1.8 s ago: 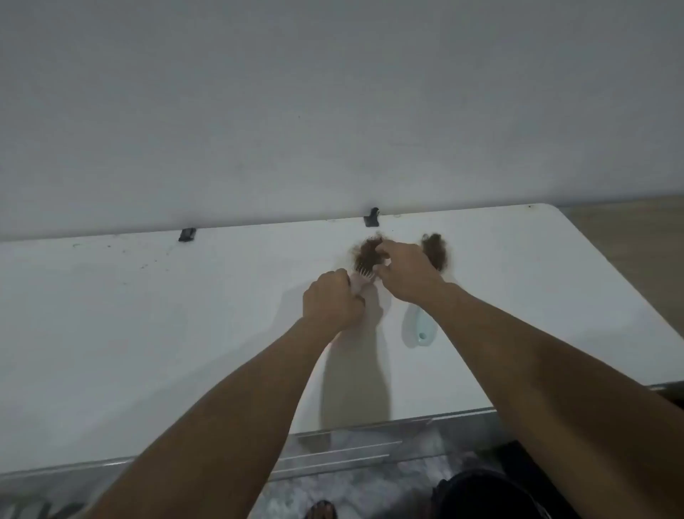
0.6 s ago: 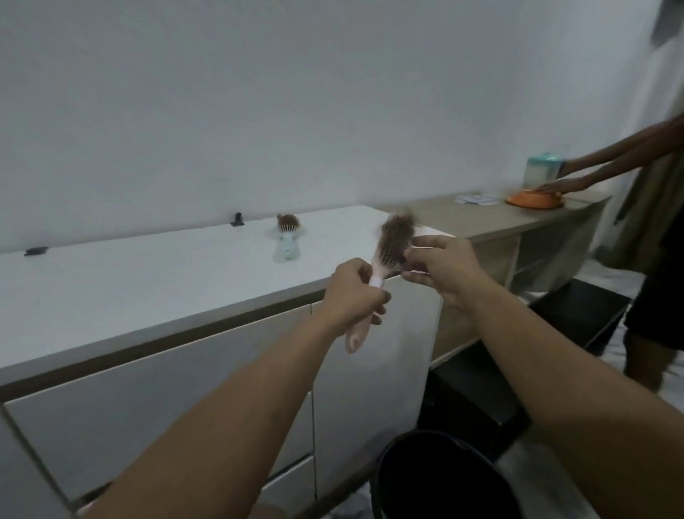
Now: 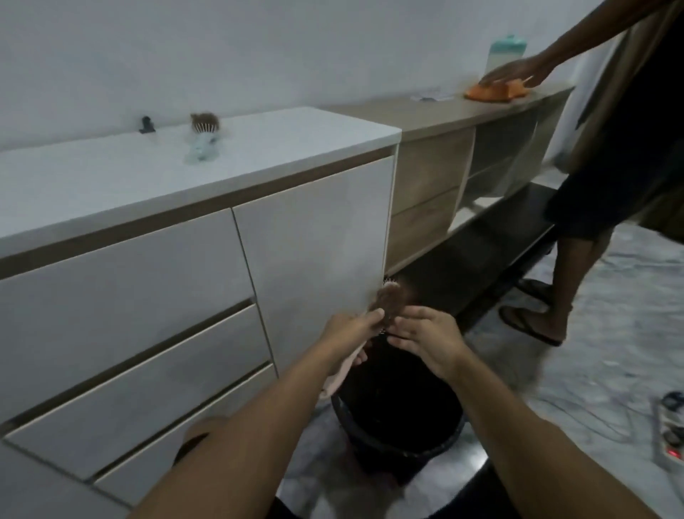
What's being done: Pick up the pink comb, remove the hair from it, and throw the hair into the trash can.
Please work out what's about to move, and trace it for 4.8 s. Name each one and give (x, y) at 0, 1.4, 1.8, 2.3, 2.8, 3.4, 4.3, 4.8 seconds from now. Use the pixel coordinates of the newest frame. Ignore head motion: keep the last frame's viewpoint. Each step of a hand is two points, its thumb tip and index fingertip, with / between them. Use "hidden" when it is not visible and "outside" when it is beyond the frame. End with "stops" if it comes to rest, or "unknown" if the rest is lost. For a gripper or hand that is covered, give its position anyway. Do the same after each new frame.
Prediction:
pink comb: (351, 357) (371, 392) (371, 390) (372, 392) (371, 391) (367, 387) (364, 379) (373, 378)
clump of brown hair: (391, 301) (391, 392) (394, 392) (395, 391) (392, 392) (391, 389) (391, 384) (394, 382)
left hand: (384, 310)/(376, 334) (382, 395)/(371, 411) (377, 393)/(369, 412) (379, 409)/(372, 415) (387, 399)/(371, 408) (378, 400)/(364, 404) (375, 389)/(362, 398) (371, 395)/(375, 399)
right hand: (395, 325)/(395, 314) (404, 385)/(405, 374) (415, 386)/(412, 379) (413, 387)/(410, 383) (401, 391)/(396, 382) (387, 404)/(385, 374) (405, 386)/(402, 382) (380, 403)/(384, 371)

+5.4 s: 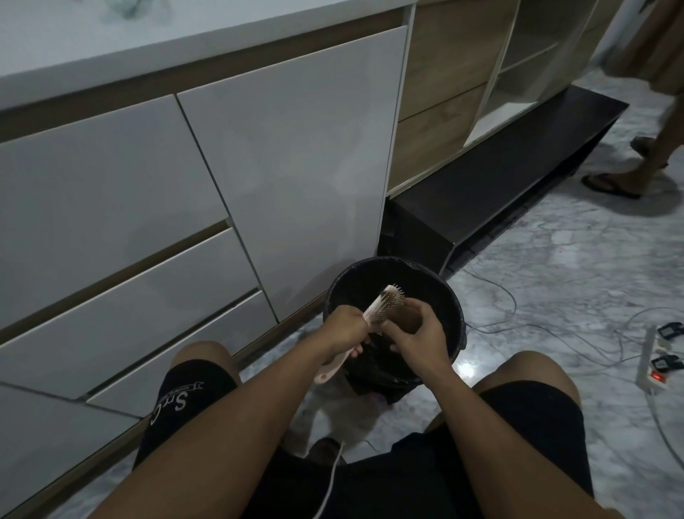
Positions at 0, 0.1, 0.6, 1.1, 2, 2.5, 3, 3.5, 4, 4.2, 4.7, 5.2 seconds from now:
pink comb: (370, 317) (370, 315) (360, 311) (371, 309) (355, 300) (366, 302) (373, 300) (358, 297) (379, 325) (383, 329) (379, 330) (374, 317)
clump of brown hair: (401, 315) (403, 315) (399, 314) (397, 324) (409, 301) hidden hidden hidden hidden hidden hidden hidden
left hand: (370, 327)/(372, 331) (370, 328)/(371, 330) (352, 326)/(359, 328) (366, 317)/(368, 316) (352, 310)/(354, 314) (365, 308)/(366, 311) (372, 308)/(376, 305) (356, 309)/(360, 307) (382, 338)/(386, 328) (385, 341)/(392, 328) (379, 341)/(385, 327) (376, 331)/(374, 322)
right hand: (379, 323)/(397, 300) (392, 322)/(399, 304) (419, 331)/(413, 306) (406, 313)/(397, 308) (432, 313)/(419, 313) (411, 315)/(416, 284) (395, 309)/(385, 308) (403, 311)/(394, 306) (387, 305)/(395, 299) (396, 298)/(406, 296) (413, 291)/(405, 294) (386, 310)/(389, 309)

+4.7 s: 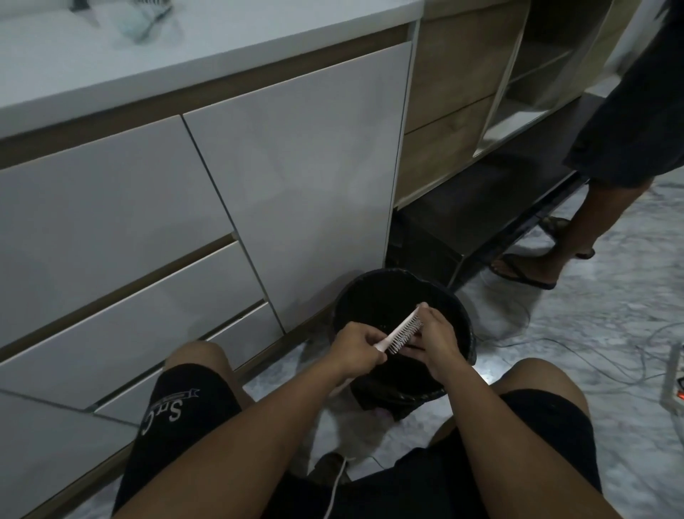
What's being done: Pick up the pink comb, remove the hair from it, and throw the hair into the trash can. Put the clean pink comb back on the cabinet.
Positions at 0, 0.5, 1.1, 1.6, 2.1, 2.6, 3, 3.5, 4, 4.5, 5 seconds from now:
pink comb: (384, 345) (379, 332) (383, 334) (385, 347) (389, 346) (380, 341) (383, 346) (368, 294) (295, 96) outside (32, 27)
left hand: (383, 356)/(390, 341) (380, 347)/(378, 336) (382, 353)/(392, 332) (379, 361)/(390, 338) (385, 362)/(388, 338) (374, 350)/(373, 337) (384, 359)/(381, 346) (368, 306)/(361, 298) (280, 125)/(270, 86) outside (3, 30)/outside
right hand: (419, 305)/(411, 308) (390, 324)/(393, 324) (398, 328)/(399, 326) (421, 324)/(423, 315) (415, 320)/(430, 318) (414, 309)/(420, 307) (411, 312)/(417, 311) (386, 263)/(400, 260) (287, 20)/outside outside (36, 20)/outside

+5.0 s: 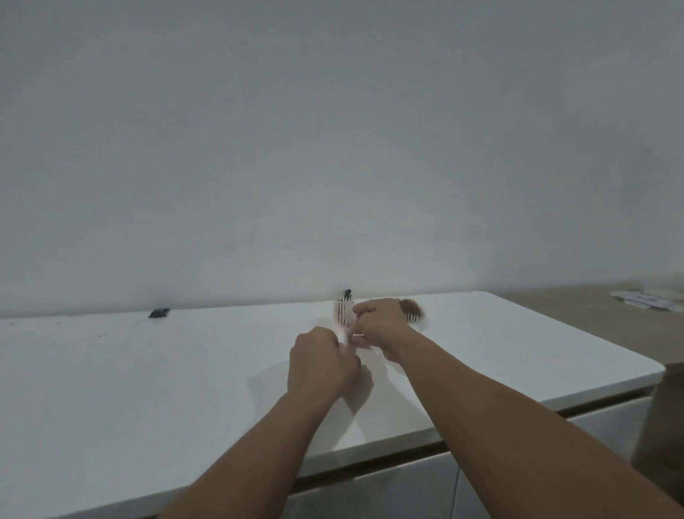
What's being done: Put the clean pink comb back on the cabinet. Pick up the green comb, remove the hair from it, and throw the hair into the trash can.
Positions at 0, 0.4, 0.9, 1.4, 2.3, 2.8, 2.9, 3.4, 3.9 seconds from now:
pink comb: (344, 333) (341, 336) (339, 346) stops
green comb: (410, 320) (410, 320) (417, 331) (412, 330) (557, 418) outside outside outside outside
clump of brown hair: (410, 309) (410, 309) (410, 309) (410, 306) (612, 369) outside outside outside outside
left hand: (350, 351)/(338, 365) (350, 338)/(332, 350) (425, 334)/(406, 343) (426, 345)/(408, 345) (560, 488)/(569, 452) outside outside outside outside
right hand: (354, 333)/(349, 314) (372, 321)/(362, 310) (443, 316)/(439, 317) (423, 317)/(413, 309) (627, 397)/(627, 393) outside outside outside outside

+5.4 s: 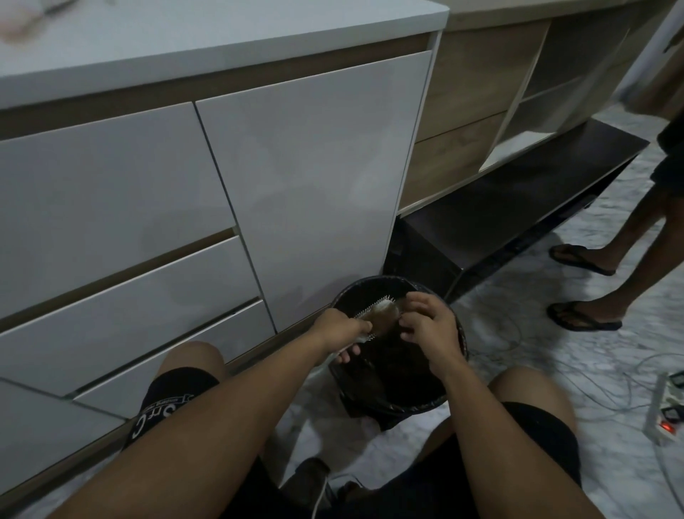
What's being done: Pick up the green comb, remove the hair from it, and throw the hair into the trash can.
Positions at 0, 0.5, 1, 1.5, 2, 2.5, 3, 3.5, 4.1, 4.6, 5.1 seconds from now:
green comb: (363, 323) (363, 325) (359, 320) (364, 317) (364, 314) (363, 311) (359, 323) (356, 317) (359, 286) (374, 282) (388, 303)
clump of brown hair: (385, 319) (387, 323) (381, 321) (385, 318) (382, 319) (387, 312) (387, 309) (393, 308) (410, 298) (415, 295) (410, 307)
left hand: (370, 326)/(362, 339) (370, 330)/(361, 342) (365, 322)/(355, 338) (366, 319)/(358, 332) (367, 320)/(358, 335) (365, 317)/(356, 330) (367, 309)/(364, 325) (360, 309)/(355, 320) (360, 282)/(359, 294) (379, 280)/(372, 293) (383, 304)/(391, 302)
right hand: (406, 315)/(405, 295) (413, 309)/(410, 306) (402, 318)/(396, 314) (401, 315)/(397, 311) (386, 326)/(385, 312) (378, 318)/(381, 298) (400, 311)/(403, 293) (412, 317)/(410, 309) (428, 301)/(428, 294) (424, 297)/(428, 282) (408, 292)/(408, 285)

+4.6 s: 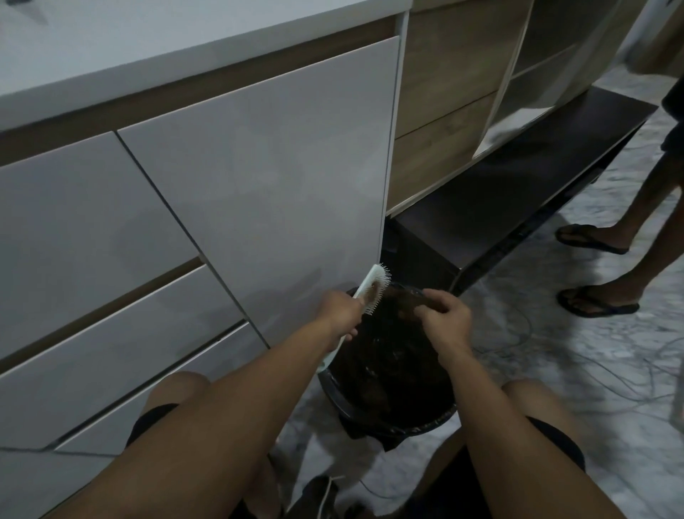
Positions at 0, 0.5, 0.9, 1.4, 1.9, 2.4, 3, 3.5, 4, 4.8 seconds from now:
green comb: (360, 299) (378, 319) (370, 315) (356, 307) (367, 319) (369, 328) (367, 335) (362, 332) (363, 333) (353, 332)
clump of brown hair: (406, 308) (401, 323) (402, 321) (407, 327) hidden hidden hidden hidden hidden hidden
left hand: (365, 296)/(360, 309) (372, 321)/(381, 317) (362, 318)/(369, 312) (346, 315)/(358, 311) (359, 333)/(371, 318) (364, 343)/(374, 317) (355, 350)/(375, 325) (354, 336)/(362, 331) (362, 344)/(364, 339) (352, 350)/(361, 326)
right hand: (417, 310)/(420, 293) (398, 307)/(398, 299) (410, 305)/(407, 293) (425, 312)/(420, 306) (386, 304)/(386, 305) (395, 325)/(391, 319) (406, 308)/(407, 298) (369, 326)/(391, 286) (375, 316)/(402, 286) (385, 294)/(395, 284)

